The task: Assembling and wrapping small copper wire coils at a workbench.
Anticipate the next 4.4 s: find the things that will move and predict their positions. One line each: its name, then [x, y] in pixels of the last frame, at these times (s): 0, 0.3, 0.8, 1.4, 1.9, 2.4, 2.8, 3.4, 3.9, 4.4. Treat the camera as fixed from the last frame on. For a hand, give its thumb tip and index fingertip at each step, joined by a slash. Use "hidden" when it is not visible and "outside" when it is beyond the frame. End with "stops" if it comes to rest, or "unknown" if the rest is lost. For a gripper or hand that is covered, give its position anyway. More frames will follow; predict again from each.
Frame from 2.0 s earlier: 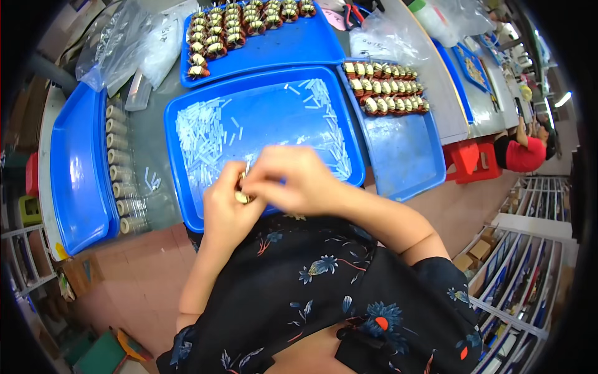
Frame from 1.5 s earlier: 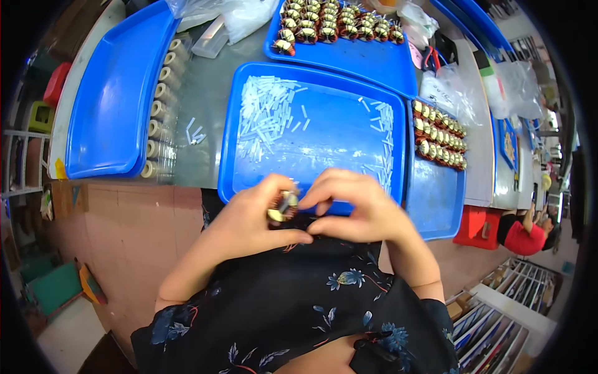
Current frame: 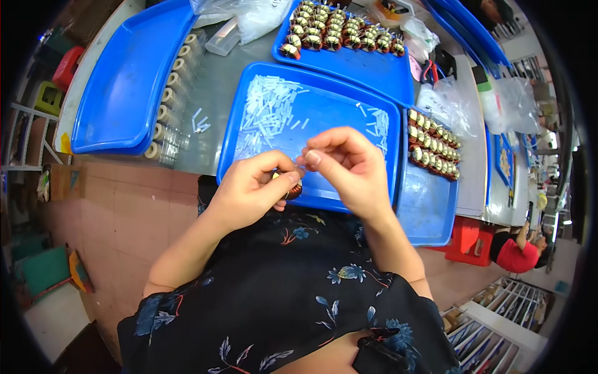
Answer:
copper wire toroidal coil with cream core: [290, 186] [293, 188] [287, 189] [292, 188] [300, 191] [305, 175] [305, 176] [305, 185] [303, 177] [297, 178]
short translucent plastic sleeve: [302, 163] [307, 169] [299, 168] [300, 187] [307, 188] [311, 174] [310, 177] [308, 185] [306, 173] hidden
left hand: [295, 176]/[295, 180] [303, 180]/[298, 187] [294, 182]/[292, 186] [301, 205]/[307, 167] [318, 201]/[310, 178] [314, 173]/[311, 160] [313, 180]/[312, 163] [313, 185]/[314, 169] [315, 179]/[307, 164] [309, 182]/[307, 166]
right hand: [311, 155]/[311, 143] [313, 162]/[314, 151] [305, 168]/[306, 160] [313, 188]/[312, 182] [319, 189]/[320, 180] [322, 191]/[316, 182] [320, 187]/[319, 183] [316, 190]/[317, 190] [315, 181]/[321, 177] [308, 185]/[307, 180]

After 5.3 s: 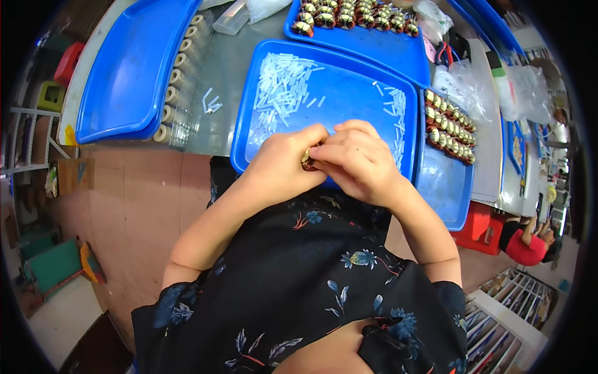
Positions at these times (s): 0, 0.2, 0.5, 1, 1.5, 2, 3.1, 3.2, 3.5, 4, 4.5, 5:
copper wire toroidal coil with cream core: [308, 160] [317, 145] [339, 152] [331, 157] [329, 159] [327, 161] [336, 164] [337, 164] [332, 165] [310, 144] [318, 154] [322, 162]
short translucent plastic sleeve: hidden [324, 150] [335, 166] [330, 173] [327, 175] [326, 175] hidden hidden hidden hidden hidden hidden
left hand: [321, 170]/[322, 149] [336, 158]/[329, 130] [330, 165]/[358, 133] [315, 173]/[335, 148] [319, 174]/[334, 150] [317, 169]/[331, 149] [340, 176]/[346, 151] [342, 178]/[349, 153] [340, 178]/[344, 155] [309, 115]/[336, 128] [316, 121]/[343, 156] [347, 180]/[331, 152]
right hand: [320, 165]/[314, 155] [341, 156]/[351, 123] [341, 161]/[341, 122] [334, 179]/[341, 141] [331, 180]/[337, 146] [329, 175]/[333, 146] [352, 158]/[350, 150] [352, 158]/[351, 147] [337, 144]/[338, 132] [340, 151]/[338, 131] [336, 153]/[336, 142] [340, 158]/[344, 158]

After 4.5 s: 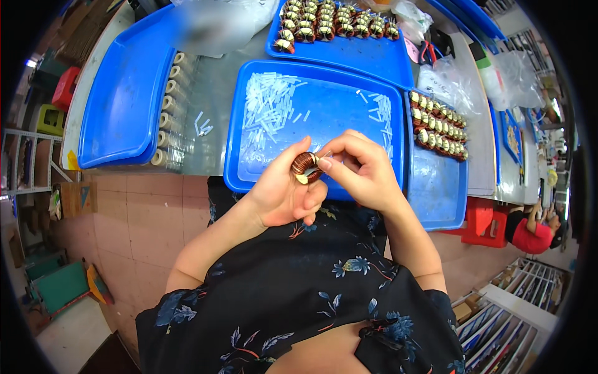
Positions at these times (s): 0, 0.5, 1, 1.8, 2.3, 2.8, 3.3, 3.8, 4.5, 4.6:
copper wire toroidal coil with cream core: [306, 167] [310, 175] [315, 188] [314, 194] [307, 189] [298, 192] [288, 188] [286, 188] [287, 184] [284, 182]
left hand: [301, 136]/[330, 167] [336, 190]/[318, 165] [329, 197]/[318, 176] [322, 204]/[317, 182] [329, 207]/[316, 184] [320, 211]/[311, 192] [309, 198]/[304, 184] [306, 195]/[303, 184] [306, 189]/[304, 177] [306, 180]/[308, 178]
right hand: [322, 165]/[322, 155] [327, 170]/[332, 169] [330, 194]/[344, 189] [332, 201]/[340, 193] [330, 194]/[338, 191] [324, 197]/[322, 193] [395, 107]/[393, 103] [378, 111]/[376, 103] [364, 106]/[366, 103] [371, 100]/[373, 95]

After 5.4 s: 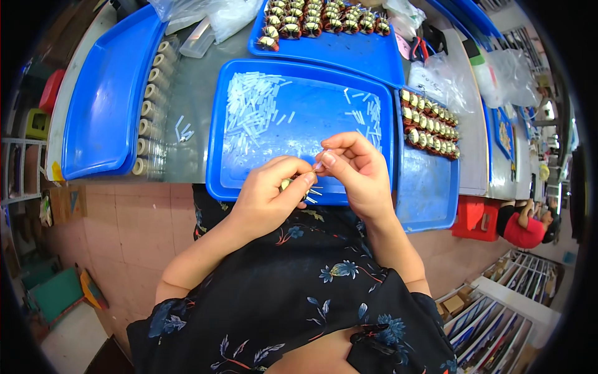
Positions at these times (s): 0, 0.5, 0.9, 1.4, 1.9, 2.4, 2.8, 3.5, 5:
copper wire toroidal coil with cream core: [293, 189] [293, 188] [294, 184] [295, 189] [297, 192] [295, 187] [297, 188] [306, 166] [306, 164]
short translucent plastic sleeve: [317, 166] [317, 164] [309, 173] [306, 184] [302, 182] [297, 185] [301, 185] [312, 184] hidden
left hand: [309, 176]/[313, 178] [309, 176]/[313, 183] [317, 200]/[307, 167] [311, 195]/[312, 138] [305, 195]/[319, 143] [306, 191]/[310, 132] [311, 191]/[309, 129] [304, 181]/[301, 167] [301, 170]/[300, 165]
right hand: [325, 156]/[322, 143] [322, 163]/[320, 150] [318, 173]/[316, 165] [317, 186]/[314, 175] [311, 178]/[310, 162] [305, 186]/[303, 159] [309, 190]/[305, 157] [317, 180]/[317, 158] [300, 173]/[301, 149]

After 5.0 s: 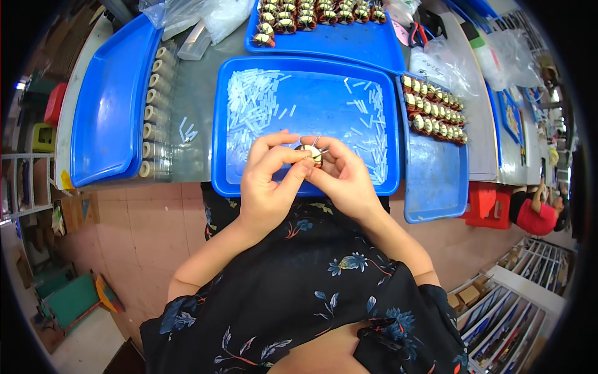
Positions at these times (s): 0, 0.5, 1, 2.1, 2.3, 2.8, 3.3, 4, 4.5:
copper wire toroidal coil with cream core: [309, 156] [312, 160] [306, 168] [293, 197] [292, 198] [299, 203] [307, 202] [302, 208] [303, 216]
left hand: [305, 162]/[303, 157] [303, 158]/[301, 153] [304, 153]/[298, 155] [312, 214]/[313, 187] [308, 216]/[312, 191] [314, 234]/[324, 194] [332, 229]/[319, 208] [321, 240]/[318, 219] [317, 239]/[315, 216]
right hand: [304, 166]/[304, 142] [303, 173]/[300, 164] [304, 166]/[294, 165] [323, 203]/[305, 185] [322, 206]/[306, 191] [325, 212]/[308, 190] [334, 212]/[316, 198] [328, 212]/[320, 201] [336, 222]/[326, 214]

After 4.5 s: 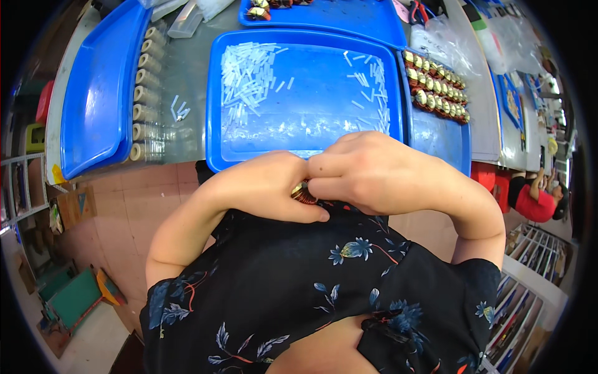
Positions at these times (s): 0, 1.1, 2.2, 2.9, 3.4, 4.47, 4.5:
copper wire toroidal coil with cream core: [304, 193] [268, 154] [292, 154] [294, 158] stops
short translucent plastic sleeve: hidden hidden [309, 123] [311, 125] [310, 131] [300, 160] [300, 160]
left hand: [319, 217]/[315, 192] [295, 154]/[289, 150] [295, 124]/[309, 134] [297, 125]/[308, 141] [296, 130]/[308, 145] [308, 166]/[312, 115] [307, 165]/[312, 115]
right hand: [338, 198]/[329, 190] [372, 101]/[375, 89] [317, 114]/[316, 100] [319, 118]/[318, 103] [317, 127]/[316, 115] [320, 169]/[313, 165] [320, 170]/[313, 165]

